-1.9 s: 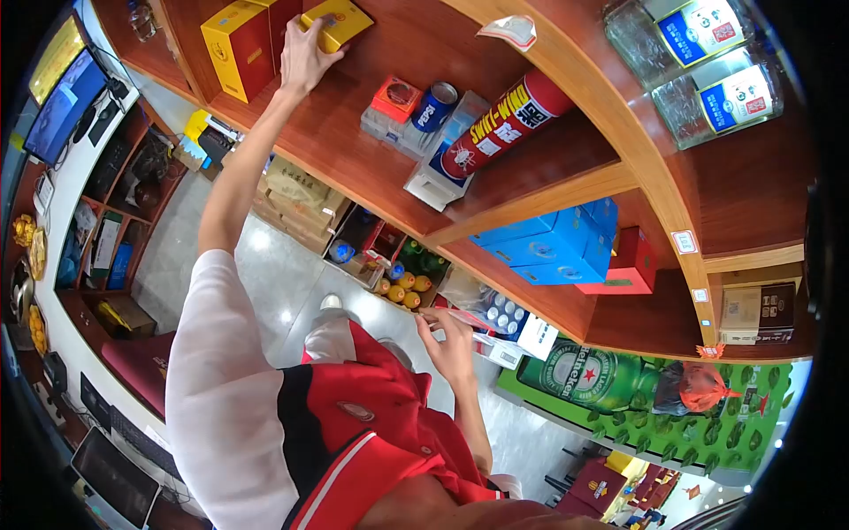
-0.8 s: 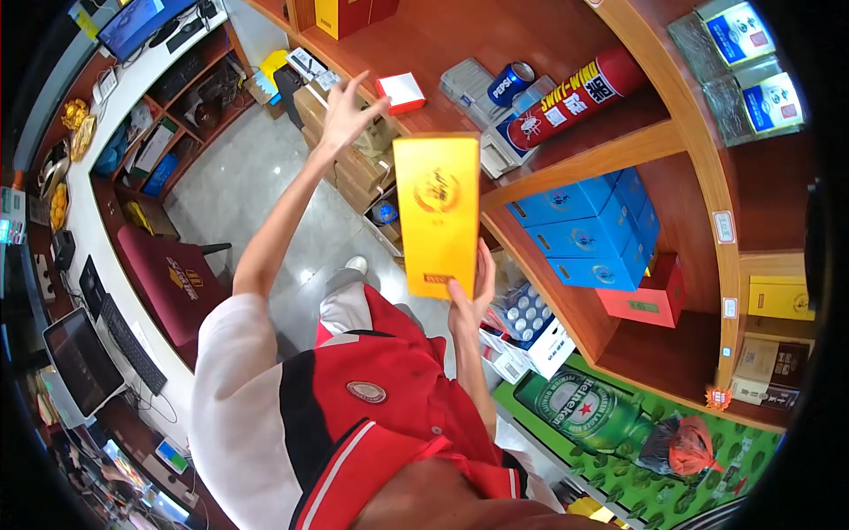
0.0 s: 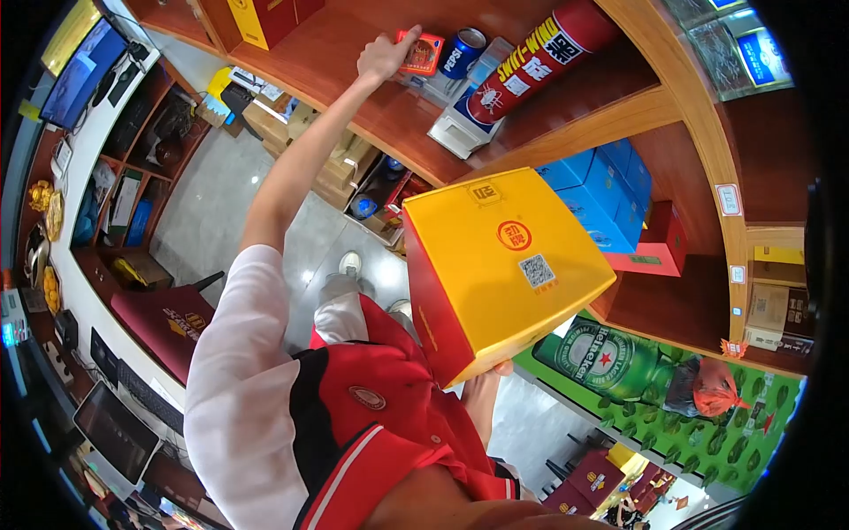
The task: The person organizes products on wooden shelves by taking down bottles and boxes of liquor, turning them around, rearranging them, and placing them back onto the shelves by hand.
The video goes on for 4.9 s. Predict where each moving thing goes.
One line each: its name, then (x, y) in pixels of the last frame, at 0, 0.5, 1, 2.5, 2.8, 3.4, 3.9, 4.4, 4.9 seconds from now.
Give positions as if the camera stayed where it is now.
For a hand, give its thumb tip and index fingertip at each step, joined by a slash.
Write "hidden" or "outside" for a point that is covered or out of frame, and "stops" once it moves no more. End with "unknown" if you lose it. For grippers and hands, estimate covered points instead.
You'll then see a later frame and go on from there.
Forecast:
yellow and red liquor box: (497, 272) (499, 284) (497, 279) (778, 388) (798, 310) (796, 209) (793, 255) stops
yellow and red liquor box: (261, 20) (261, 20) (261, 20) (261, 20) (261, 20) (261, 20) (261, 20) outside outside
left hand: (419, 30)/(391, 45) (417, 45)/(389, 37) (429, 63)/(399, 47) unknown
right hand: (495, 358)/(482, 308) (492, 361)/(483, 312) (488, 359)/(480, 310) (738, 399)/(767, 374) (761, 330)/(777, 303) (766, 242)/(777, 235) (774, 310)/(788, 319) (472, 278)/(475, 278) (412, 252)/(416, 251)

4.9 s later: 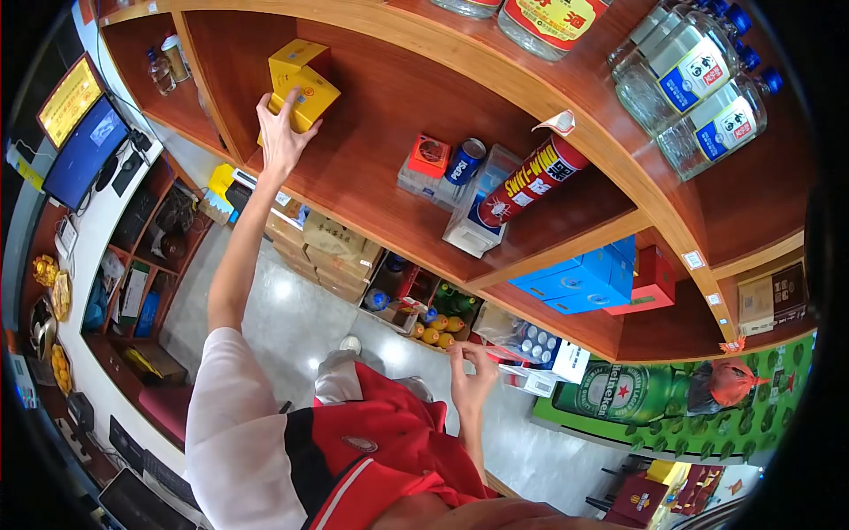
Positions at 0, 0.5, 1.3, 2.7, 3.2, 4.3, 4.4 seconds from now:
yellow and red liquor box: (300, 106) (348, 198) (613, 349) (774, 318) (769, 265) hidden hidden
left hand: (317, 120)/(294, 87) (309, 158)/(299, 148) (618, 449)/(629, 336) (766, 322)/(780, 260) (659, 397)/(671, 390) (324, 81)/(299, 56) (328, 84)/(305, 57)
right hand: (455, 347)/(457, 346) (412, 344)/(449, 316) (581, 429)/(587, 377) (741, 327)/(763, 314) (733, 272)/(752, 282) (468, 343)/(471, 344) (455, 338)/(457, 340)

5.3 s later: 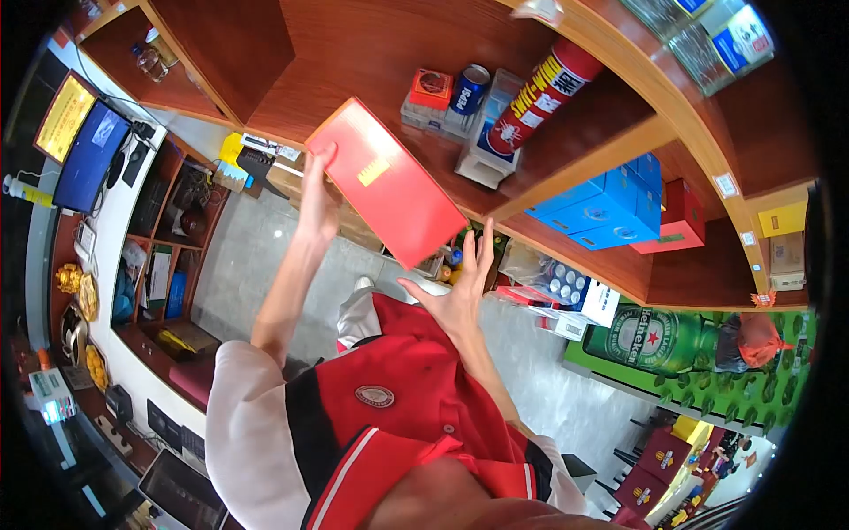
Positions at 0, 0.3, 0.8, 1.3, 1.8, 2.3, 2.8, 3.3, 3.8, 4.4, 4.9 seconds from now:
yellow and red liquor box: (386, 182) (524, 273) (664, 309) (770, 331) (805, 299) (800, 264) (803, 244) stops
left hand: (331, 145)/(335, 136) (449, 217)/(434, 191) (658, 380)/(662, 296) (730, 379)/(772, 319) unknown
right hand: (408, 275)/(476, 230) (485, 314)/(555, 293) (634, 372)/(616, 324) (715, 380)/(725, 343) (780, 312)/(787, 304) (777, 270)/(792, 269) (785, 280)/(796, 287) (752, 308)/(763, 307) (754, 306)/(761, 299) (751, 289)/(765, 284) (556, 49)/(620, 7)

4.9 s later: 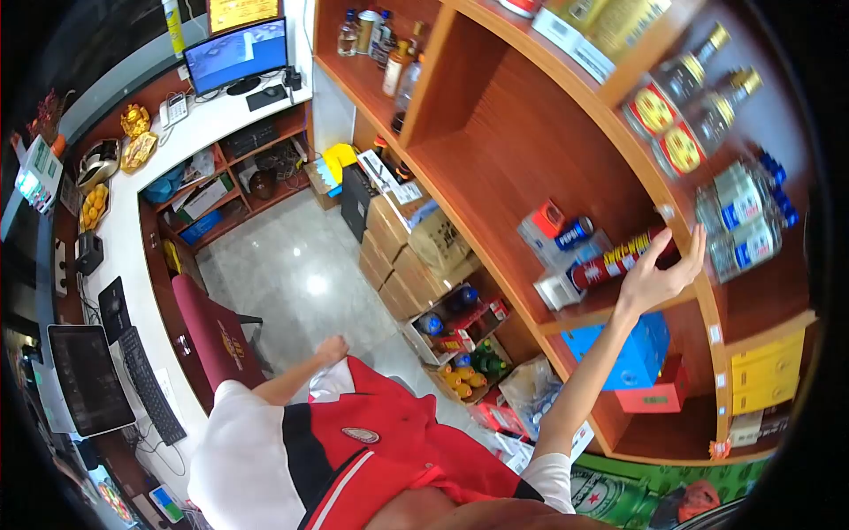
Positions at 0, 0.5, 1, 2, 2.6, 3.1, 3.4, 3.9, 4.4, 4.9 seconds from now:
amber liquor bottle with gold cap: (395, 69) (395, 69) (395, 69) (395, 69) (404, 60) (345, 59) (315, 60) (313, 83) (379, 134) (457, 145)
left hand: (349, 346)/(344, 347) (322, 324)/(316, 327) (302, 223)/(298, 228) outside (403, 67)/(400, 50) (341, 43)/(346, 43) (306, 44)/(323, 53) (306, 72)/(312, 70) (361, 133)/(375, 115) (401, 150)/(409, 132)
right hand: (671, 231)/(697, 224) (435, 194)/(439, 187) (364, 168)/(366, 169) (335, 137)/(339, 140) (330, 154)/(333, 158) (319, 87)/(347, 70) (300, 81)/(317, 54) (304, 95)/(332, 104) (349, 166)/(373, 157) (430, 144)/(461, 152)

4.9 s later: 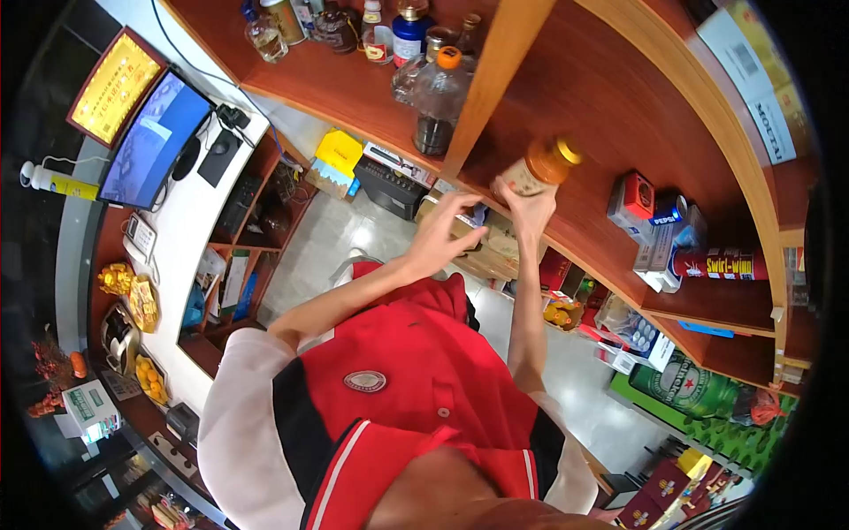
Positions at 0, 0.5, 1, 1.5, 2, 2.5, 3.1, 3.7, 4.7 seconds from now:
amber liquor bottle with gold cap: (536, 170) (526, 101) (531, 94) stops
clear plastic bottle with orange cap: (439, 103) (439, 103) (439, 100) (373, 127) (407, 179) (575, 207) (633, 175) stops
flat clear glass liquor bottle: (414, 77) (414, 77) (414, 77) (414, 77) (414, 77) (414, 77) (414, 77) (414, 77) (437, 88)
left hand: (484, 237)/(479, 197) (411, 196)/(408, 189) (449, 88)/(432, 58) (318, 71)/(345, 63) (353, 128)/(373, 110) (430, 145)/(438, 110) (616, 187)/(613, 150) (493, 209)/(492, 207) (442, 69)/(429, 57)
right hand: (498, 179)/(538, 168) (500, 115)/(535, 108) (506, 119)/(558, 112) (390, 212)/(443, 188) (405, 245)/(460, 228) (526, 217)/(570, 224) (604, 188)/(635, 196) (532, 222)/(533, 232) (384, 178)/(387, 179)

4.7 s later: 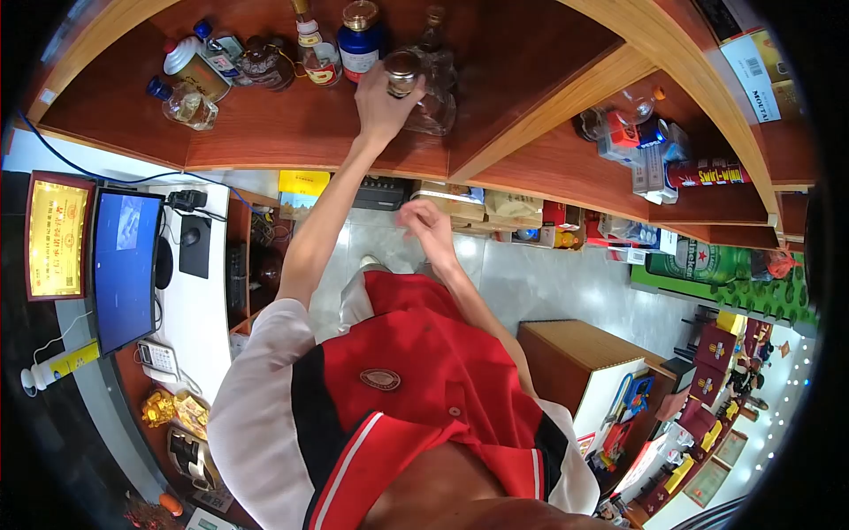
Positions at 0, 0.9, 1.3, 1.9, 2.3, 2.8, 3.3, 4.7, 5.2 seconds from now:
flat clear glass liquor bottle: (421, 99) (377, 252) (482, 259) (599, 199) (624, 183) (640, 171) (629, 172) stops
left hand: (422, 79)/(399, 68) (274, 210)/(342, 197) (479, 271)/(483, 224) (615, 221)/(612, 187) (639, 203)/(636, 165) (649, 190)/(647, 158) (639, 164)/(635, 131) (663, 165)/(652, 118) (402, 140)/(394, 138)
right hand: (402, 211)/(404, 210) (406, 263)/(436, 238) (478, 282)/(511, 252) (591, 223)/(604, 214) (598, 198)/(641, 209) (613, 185)/(646, 195) (603, 214)/(626, 226) (557, 253)/(561, 250) (434, 242)/(435, 238)

